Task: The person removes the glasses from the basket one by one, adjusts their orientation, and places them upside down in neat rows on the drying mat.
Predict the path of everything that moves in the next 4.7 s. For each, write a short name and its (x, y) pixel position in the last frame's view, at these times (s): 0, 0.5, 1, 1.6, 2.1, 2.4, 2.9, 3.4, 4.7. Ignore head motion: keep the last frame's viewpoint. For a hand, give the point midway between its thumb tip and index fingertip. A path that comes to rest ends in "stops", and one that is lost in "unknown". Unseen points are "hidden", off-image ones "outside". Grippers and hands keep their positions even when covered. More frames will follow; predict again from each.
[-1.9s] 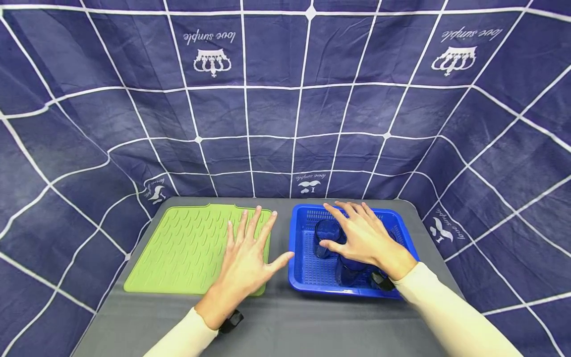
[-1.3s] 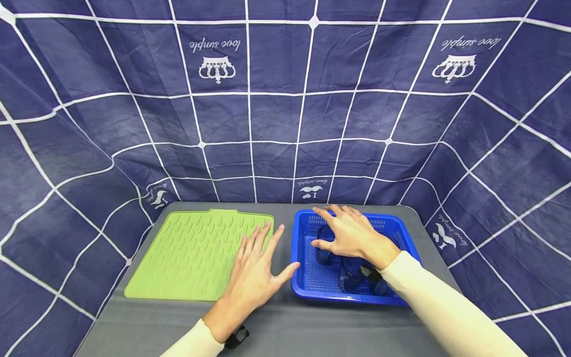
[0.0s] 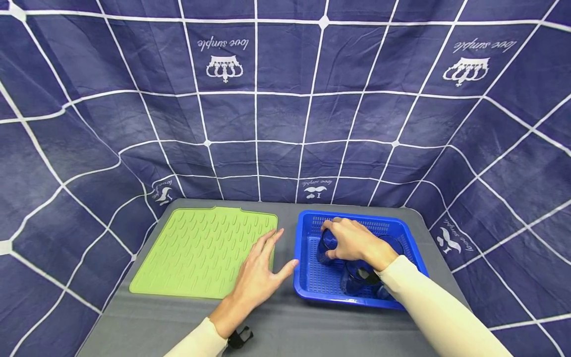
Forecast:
blue-tinted drinking glass: (327, 247) (329, 235) (328, 230) (315, 228) (303, 228) (295, 229) (288, 229) (283, 231) (263, 228)
left hand: (286, 247) (285, 243) (280, 237) (281, 232) (282, 227) (281, 226) (279, 225) (274, 227) (255, 222)
right hand: (322, 245) (327, 234) (326, 228) (319, 225) (311, 225) (306, 226) (300, 227) (295, 230) (281, 233)

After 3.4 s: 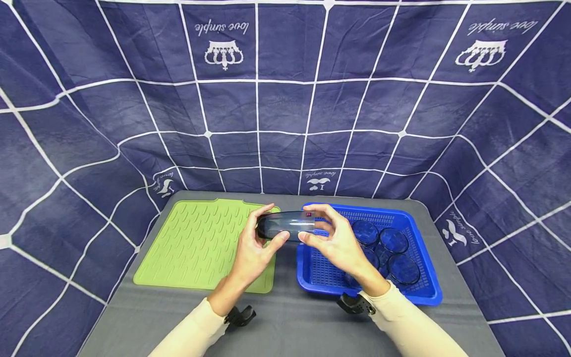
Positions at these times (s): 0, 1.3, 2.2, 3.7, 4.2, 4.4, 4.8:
blue-tinted drinking glass: (285, 226) (266, 223) (241, 209) (209, 203) (201, 204) stops
left hand: (276, 221) (256, 216) (233, 201) (200, 194) (192, 194) stops
right hand: (298, 224) (284, 227) (301, 225) (333, 223) (344, 221) (350, 220) (358, 221)

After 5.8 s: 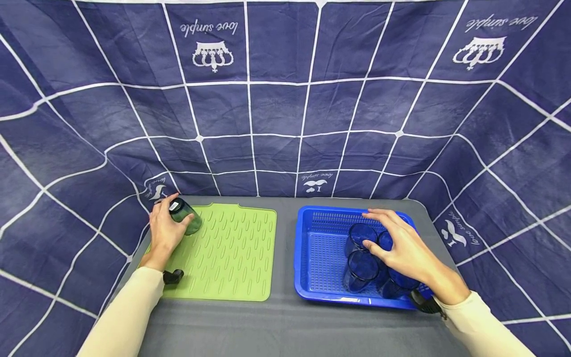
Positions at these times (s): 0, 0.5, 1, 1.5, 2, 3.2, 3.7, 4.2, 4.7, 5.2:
blue-tinted drinking glass: (360, 271) (360, 271) (360, 271) (360, 271) (364, 280) (360, 283) (360, 280) (361, 277) (361, 274) (358, 268)
left hand: (177, 206) (178, 208) (178, 208) (178, 209) (178, 208) (177, 208) (177, 206) (179, 202) (189, 199) (202, 197)
right hand: (362, 231) (361, 235) (356, 242) (347, 267) (349, 274) (349, 274) (349, 266) (349, 262) (350, 259) (351, 253)

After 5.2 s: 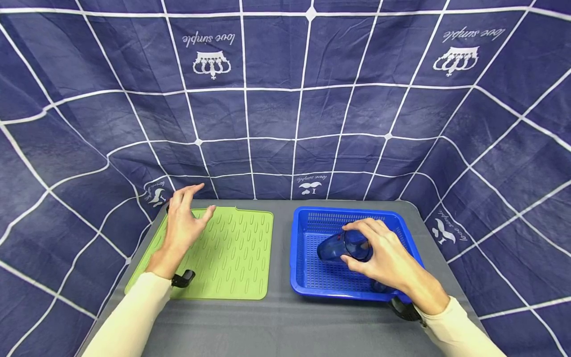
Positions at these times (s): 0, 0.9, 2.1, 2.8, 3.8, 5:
blue-tinted drinking glass: (344, 247) (333, 239) (319, 236) (313, 235) (306, 235) (301, 238)
left hand: (201, 197) (219, 198) (249, 208) (268, 221) (289, 235) (297, 239)
right hand: (343, 247) (340, 239) (330, 234) (326, 233) (324, 234) (319, 235)

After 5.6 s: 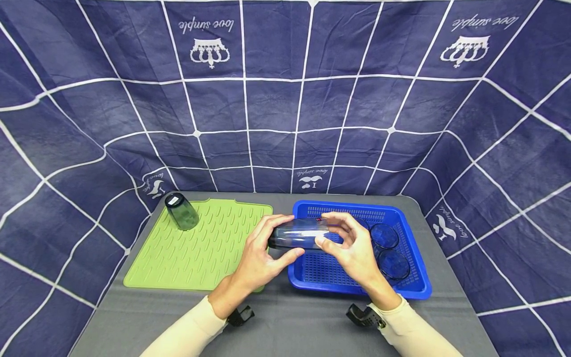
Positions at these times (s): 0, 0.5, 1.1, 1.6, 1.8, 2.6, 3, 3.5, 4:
blue-tinted drinking glass: (298, 234) (296, 234) (295, 234) (293, 233) (291, 231) (286, 227) (276, 222) (262, 215) (250, 211)
left hand: (295, 237) (293, 237) (289, 237) (287, 236) (284, 235) (277, 230) (268, 223) (255, 214) (243, 208)
right hand: (318, 231) (317, 230) (315, 229) (314, 229) (314, 229) (318, 224) (322, 224) (331, 224) (341, 224)

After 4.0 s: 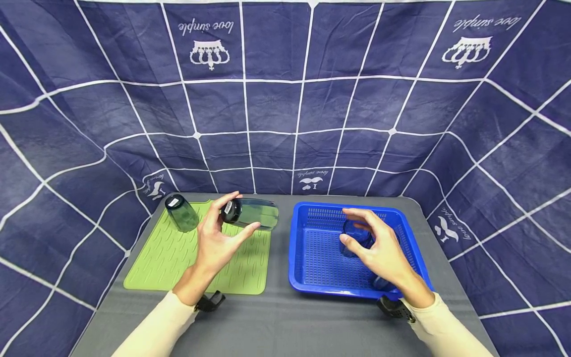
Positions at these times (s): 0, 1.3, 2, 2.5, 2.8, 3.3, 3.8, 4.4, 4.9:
blue-tinted drinking glass: (250, 213) (233, 210) (227, 211) (224, 212) (222, 212) stops
left hand: (243, 210) (226, 204) (220, 204) (217, 204) stops
right hand: (341, 226) (352, 222) (350, 224) (348, 227) (348, 229) (347, 232) stops

